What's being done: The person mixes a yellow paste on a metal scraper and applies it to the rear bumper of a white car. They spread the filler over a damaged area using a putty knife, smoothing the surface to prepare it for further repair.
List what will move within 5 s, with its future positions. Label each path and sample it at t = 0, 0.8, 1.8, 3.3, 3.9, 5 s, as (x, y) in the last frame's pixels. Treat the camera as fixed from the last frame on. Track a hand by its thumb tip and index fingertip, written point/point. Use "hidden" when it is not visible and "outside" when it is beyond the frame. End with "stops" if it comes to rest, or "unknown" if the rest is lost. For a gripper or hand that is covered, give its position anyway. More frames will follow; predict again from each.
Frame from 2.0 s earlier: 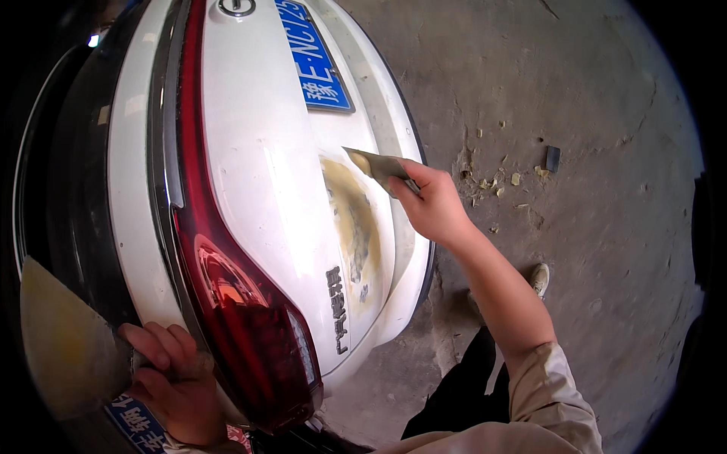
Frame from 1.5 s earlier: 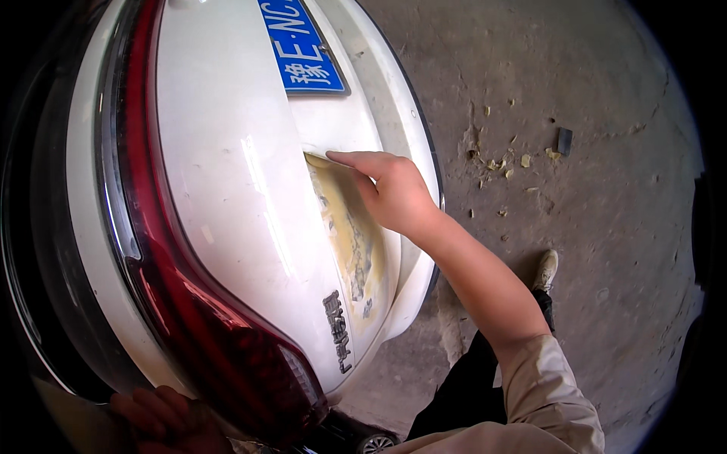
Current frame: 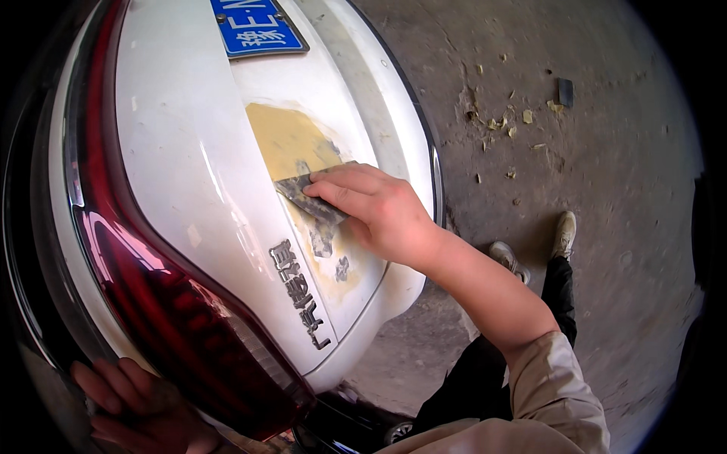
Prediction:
wide putty knife with handle: hidden (77, 417) (287, 382) (304, 410) (44, 370) (47, 376)
rectangular metal scraper: (310, 197) (347, 256) outside (437, 441) (326, 95) (292, 118)
left hand: (87, 411)/(108, 393) (105, 430)/(124, 418) (257, 417)/(265, 420) (243, 392)/(289, 432) (79, 382)/(90, 339) (85, 395)/(88, 333)
right hand: (349, 206)/(316, 189) (368, 269)/(339, 258) (487, 424)/outside (491, 443)/(393, 350) (356, 91)/(344, 79) (315, 124)/(288, 112)

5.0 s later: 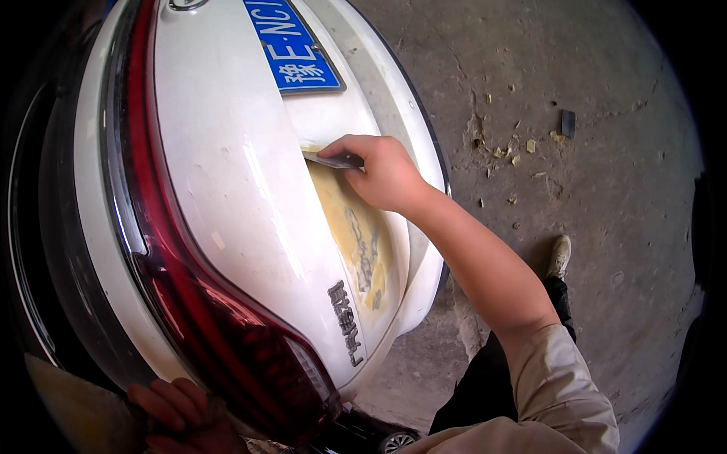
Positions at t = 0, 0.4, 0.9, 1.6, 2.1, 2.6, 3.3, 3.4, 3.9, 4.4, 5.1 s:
wide putty knife with handle: (93, 412) (91, 402) (113, 423) (126, 444) (125, 436) (115, 429) (111, 417) (113, 421) (118, 426) (126, 434) (134, 440)
rectangular metal scraper: (335, 160) (348, 183) (360, 225) (376, 276) (390, 319) (378, 154) (335, 155) (336, 160) (345, 186) (357, 222) (370, 271)
left hand: (139, 426)/(137, 364) (137, 422)/(130, 370) (167, 444)/(189, 423) (178, 452)/(203, 431) (173, 450)/(199, 429) (170, 452)/(195, 426) (164, 441)/(190, 419) (167, 443)/(192, 420) (174, 448)/(196, 424) (178, 451)/(200, 429) (181, 452)/(200, 432)
right hand: (357, 168)/(331, 154) (371, 195)/(344, 177) (387, 235)/(363, 215) (395, 291)/(378, 275) (407, 327)/(387, 322) (400, 171)/(392, 156) (360, 166)/(332, 151) (362, 172)/(334, 153) (373, 200)/(346, 180) (386, 238)/(362, 215) (392, 286)/(372, 271)

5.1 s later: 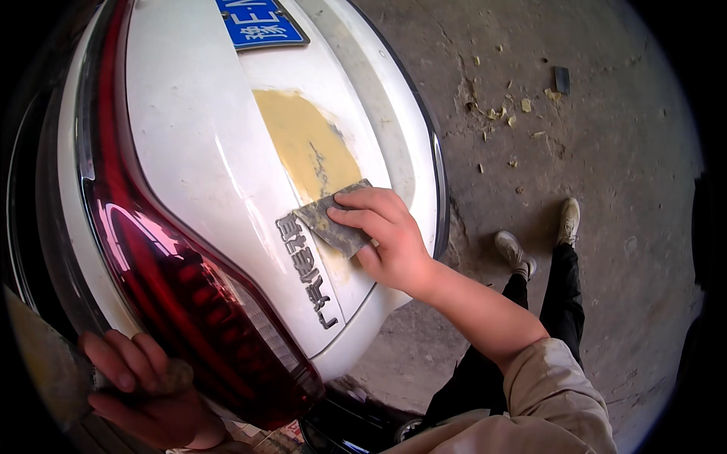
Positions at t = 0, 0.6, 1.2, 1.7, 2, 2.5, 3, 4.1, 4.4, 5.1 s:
wide putty knife with handle: (51, 365) (51, 366) (137, 317) (192, 450) (169, 450) (176, 436) (73, 319) (39, 336) (54, 339) (120, 344)
rectangular metal scraper: (337, 217) (357, 252) (504, 220) hidden hidden outside outside (334, 98) (336, 108) (404, 82)
left hand: (92, 393)/(123, 382) (90, 392)/(126, 384) (123, 378)/(179, 356) (183, 437)/(225, 438) (160, 434)/(202, 433) (198, 387)/(107, 435) (106, 353)/(97, 333) (70, 358)/(92, 367) (59, 366)/(89, 381) (63, 352)/(79, 342)
right hand: (367, 236)/(337, 214) (383, 270)/(354, 253) (520, 251)/(526, 184) unknown

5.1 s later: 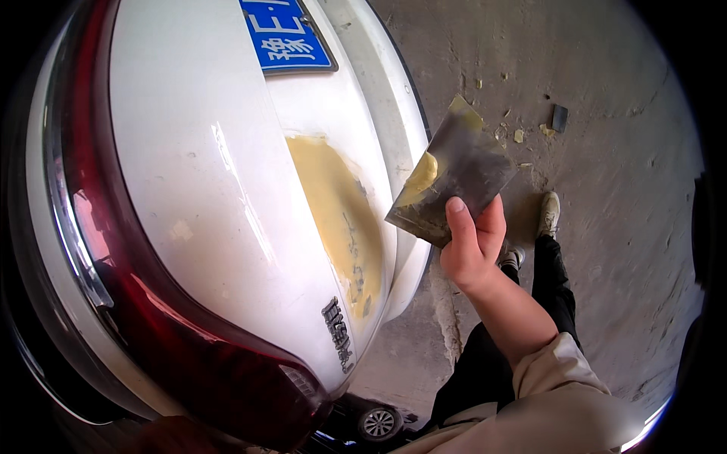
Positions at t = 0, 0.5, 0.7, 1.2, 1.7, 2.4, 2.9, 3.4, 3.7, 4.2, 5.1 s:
wide putty knife with handle: outside (320, 435) outside (160, 434) (103, 445) (147, 415) (302, 440) (163, 449) (106, 440) hidden hidden
rectangular metal scraper: (452, 174) outside outside (549, 275) (379, 139) (386, 249) outside (521, 159) (354, 118) (318, 140) (344, 212)
left hand: outside outside outside outside/(226, 439) (128, 448)/(144, 445) (205, 450)/(198, 435) (295, 440)/(284, 444) outside/(213, 437) outside/(154, 439) outside outside
right hand: (452, 205)/(457, 167) outside outside (528, 317)/(532, 285) (403, 160)/(378, 132) (389, 290)/(373, 238) outside/(304, 444) (540, 210)/(511, 138) (375, 132)/(357, 119) (350, 148)/(321, 137) (373, 229)/(346, 205)

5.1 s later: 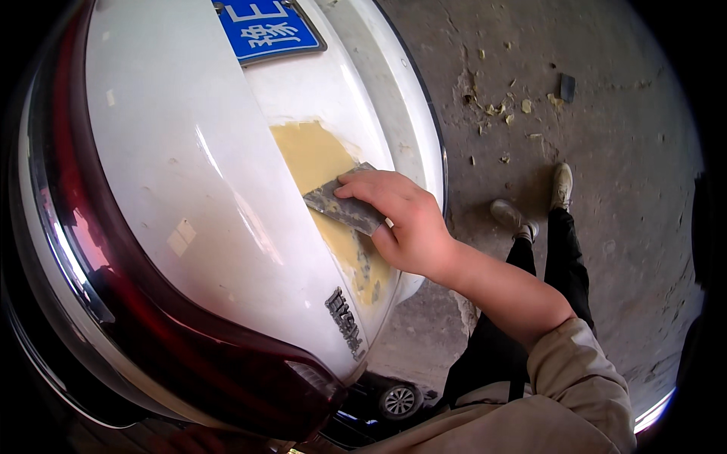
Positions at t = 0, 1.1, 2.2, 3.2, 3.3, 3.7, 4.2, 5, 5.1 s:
wide putty knife with handle: hidden hidden (142, 452) outside outside outside (69, 397) (92, 432) (95, 437)
rectangular metal scraper: (346, 200) (379, 278) (507, 288) outside outside outside (425, 190) (385, 217) (388, 229)
left hand: outside outside outside/(186, 438) outside outside outside (99, 411)/(109, 423) (108, 433)/(124, 442) (110, 436)/(127, 444)
right hand: (378, 214)/(348, 193) (398, 295)/(376, 281) (511, 305)/(517, 276) unknown

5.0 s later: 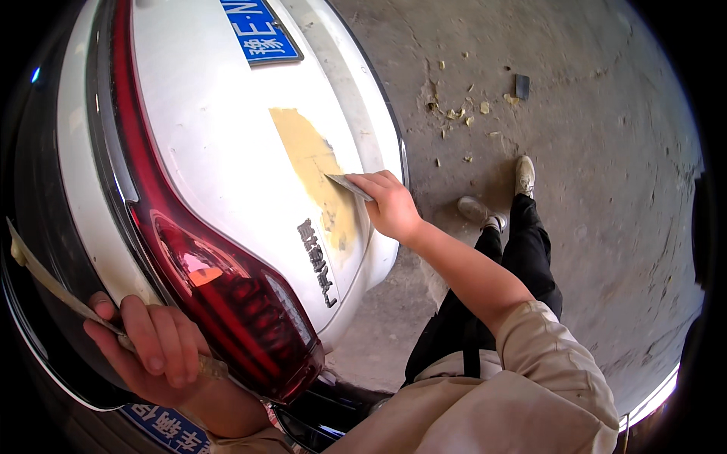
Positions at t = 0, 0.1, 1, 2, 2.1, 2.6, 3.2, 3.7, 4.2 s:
wide putty knife with handle: (74, 303) (76, 304) (318, 305) (70, 328) (72, 328) (80, 341) (91, 358) (87, 341) hidden
rectangular metal scraper: (350, 186) (353, 197) (498, 223) (460, 129) (442, 135) (371, 146) (414, 166) (289, 100) (291, 125)
left hand: (88, 323)/(107, 305) (90, 322)/(109, 301) (281, 354)/(301, 365) (101, 344)/(122, 340) (101, 346)/(118, 341) (96, 349)/(85, 313) (141, 373)/(174, 381) (135, 387)/(151, 369) (123, 375)/(135, 356)
right hand: (374, 197)/(352, 176) (376, 208)/(355, 187) (468, 264)/(473, 225) (462, 145)/(456, 133) (445, 150)/(438, 140) (381, 158)/(383, 154) (415, 163)/(409, 157) (321, 104)/(295, 98) (315, 128)/(287, 116)

